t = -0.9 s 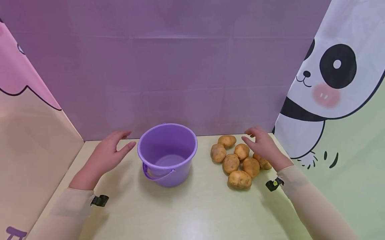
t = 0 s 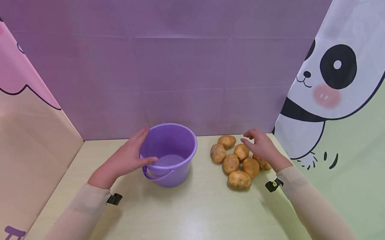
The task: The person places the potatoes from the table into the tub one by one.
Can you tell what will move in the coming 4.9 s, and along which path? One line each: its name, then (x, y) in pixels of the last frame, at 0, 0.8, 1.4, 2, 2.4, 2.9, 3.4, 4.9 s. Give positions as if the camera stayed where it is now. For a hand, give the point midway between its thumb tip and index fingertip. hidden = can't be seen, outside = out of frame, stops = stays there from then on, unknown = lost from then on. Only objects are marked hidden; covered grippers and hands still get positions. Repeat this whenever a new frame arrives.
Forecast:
small brown potato: (263, 163) (263, 163) (263, 163) (261, 160) (260, 158) (262, 156) (259, 147) (200, 127)
right hand: (236, 138) (237, 141) (245, 145) (249, 150) (248, 151) (250, 149) (247, 141) (188, 125)

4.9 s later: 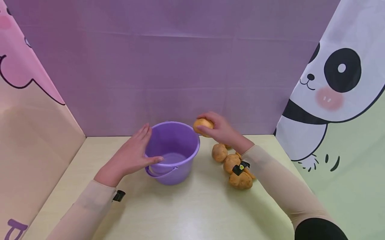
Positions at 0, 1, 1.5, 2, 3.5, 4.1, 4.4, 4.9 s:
small brown potato: (204, 126) (178, 126) (173, 128) (171, 144) (170, 162) stops
right hand: (191, 124) (166, 125) (161, 128) (157, 131) (209, 149) (221, 169) (225, 174) (224, 177)

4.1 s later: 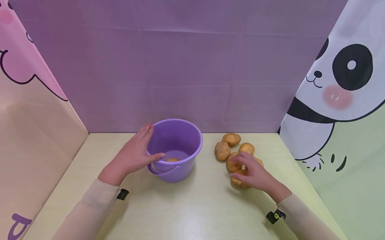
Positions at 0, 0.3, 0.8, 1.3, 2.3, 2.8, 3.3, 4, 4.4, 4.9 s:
large spotted potato: (242, 179) (242, 178) (242, 178) (241, 180) (240, 180) (236, 170) (229, 155) (213, 139) (203, 133) (189, 128)
right hand: (224, 167) (227, 172) (227, 175) (226, 180) (225, 179) (222, 170) (213, 155) (199, 140) (189, 135) (176, 130)

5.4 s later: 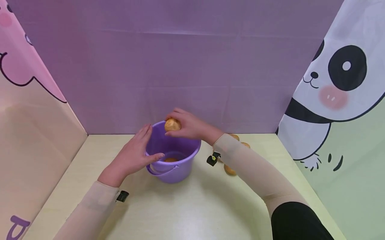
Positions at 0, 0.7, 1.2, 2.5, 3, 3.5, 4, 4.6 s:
large spotted potato: (173, 125) (166, 129) (168, 136) (168, 154) stops
right hand: (162, 128) (155, 131) (155, 133) (201, 133) (221, 143) (235, 149) (241, 153) (241, 157)

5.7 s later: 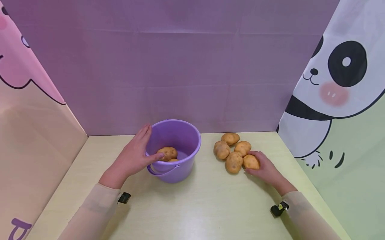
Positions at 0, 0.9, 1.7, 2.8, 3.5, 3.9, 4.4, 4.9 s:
smooth golden potato: (251, 163) (251, 154) (233, 140) (207, 129) (190, 130) (182, 131) (174, 135) (172, 136)
right hand: (239, 160) (239, 151) (221, 140) (195, 130) (179, 132) (171, 133) (164, 136) (162, 138)

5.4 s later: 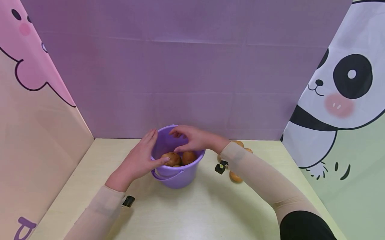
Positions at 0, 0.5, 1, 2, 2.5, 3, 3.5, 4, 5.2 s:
oval brown potato: (236, 176) (236, 176) (236, 176) (236, 176) (240, 172) (239, 173) (238, 173) (239, 168) (231, 151)
right hand: (169, 142) (180, 139) (207, 143) (226, 164) (226, 169) (225, 173) (224, 174) (224, 169) (215, 152)

